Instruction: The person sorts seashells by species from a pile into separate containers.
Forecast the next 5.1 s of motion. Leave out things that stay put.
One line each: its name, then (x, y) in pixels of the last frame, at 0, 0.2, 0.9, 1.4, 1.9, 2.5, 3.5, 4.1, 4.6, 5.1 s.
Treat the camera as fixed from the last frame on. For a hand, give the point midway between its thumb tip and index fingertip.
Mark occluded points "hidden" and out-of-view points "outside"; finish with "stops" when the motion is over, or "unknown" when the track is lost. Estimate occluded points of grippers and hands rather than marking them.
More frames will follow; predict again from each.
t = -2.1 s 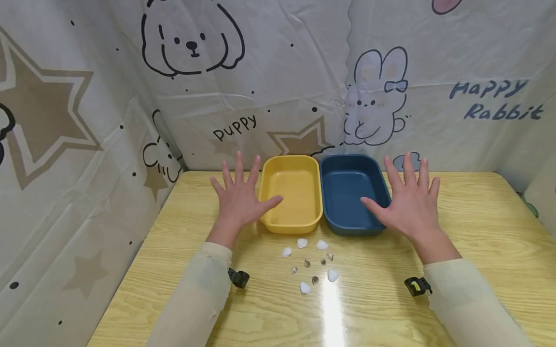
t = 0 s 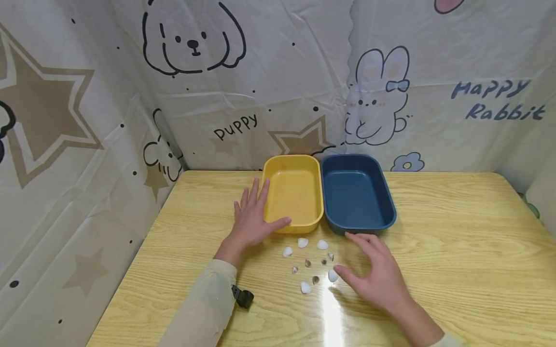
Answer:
right hand: (338, 249) (334, 259) (329, 274) stops

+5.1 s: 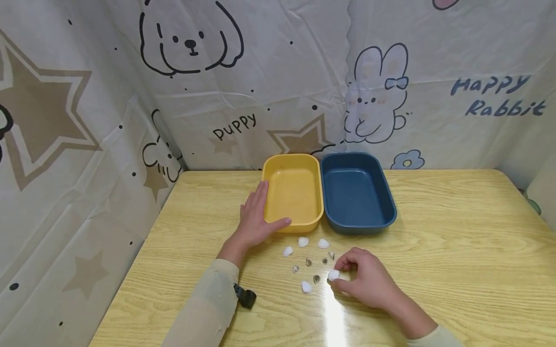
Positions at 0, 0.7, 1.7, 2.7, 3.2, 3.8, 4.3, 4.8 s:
white clam shell: (334, 275) (329, 262) (313, 223) (301, 192) (300, 183) (298, 182) (299, 182) (295, 190)
right hand: (331, 274) (328, 263) (313, 225) (302, 193) (300, 185) stops

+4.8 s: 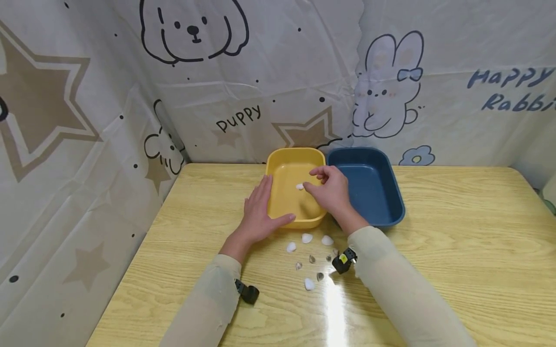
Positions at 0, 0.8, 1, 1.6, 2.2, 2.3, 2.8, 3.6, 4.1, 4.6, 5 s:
right hand: (307, 179) (313, 182) (313, 187) (313, 210) (320, 233) (321, 236) (328, 245) (327, 244) (328, 246) (325, 249) (323, 242)

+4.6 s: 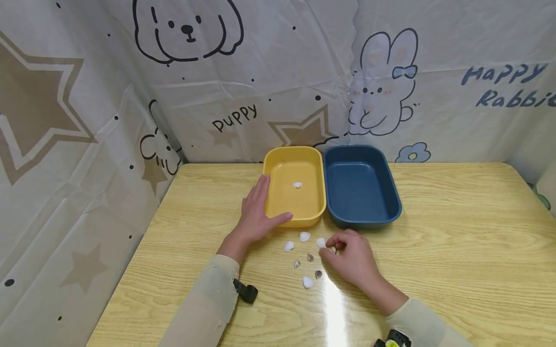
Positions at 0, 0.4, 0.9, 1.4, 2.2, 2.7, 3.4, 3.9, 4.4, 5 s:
white clam shell: (321, 242) (321, 242) (320, 243) (319, 243) (319, 244) (320, 245) (321, 245) (321, 248) (318, 244) (314, 232)
right hand: (323, 247) (321, 240) (320, 240) (319, 243) (320, 244) (319, 245) (320, 245) (320, 247) (318, 245) (313, 234)

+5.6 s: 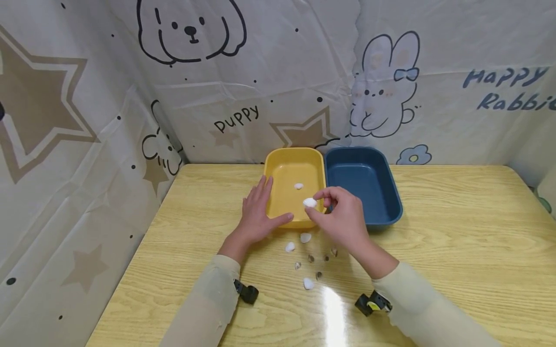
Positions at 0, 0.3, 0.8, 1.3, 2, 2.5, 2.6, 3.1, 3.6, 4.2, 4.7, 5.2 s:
white clam shell: (309, 202) (309, 188) (307, 174) (307, 171) (308, 173) (309, 173) (309, 173) (309, 173) (312, 187) stops
right hand: (309, 204) (309, 191) (307, 176) (306, 173) (308, 176) (309, 174) (309, 174) (309, 174) (311, 171) (313, 185) (315, 209) (315, 236)

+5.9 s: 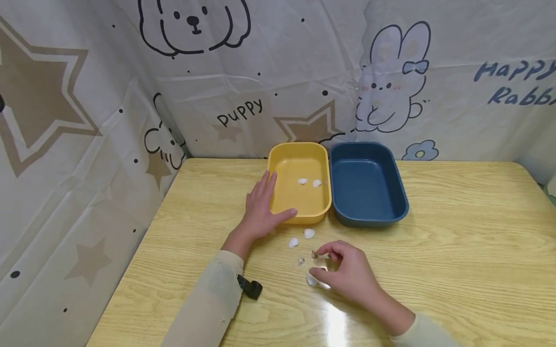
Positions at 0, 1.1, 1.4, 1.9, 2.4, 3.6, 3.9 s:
white clam shell: (311, 280) (311, 279) (311, 279) (313, 276) (314, 267) (313, 204) (310, 191)
right hand: (313, 262) (309, 278) (310, 280) (312, 277) (313, 266) (313, 207) (310, 193)

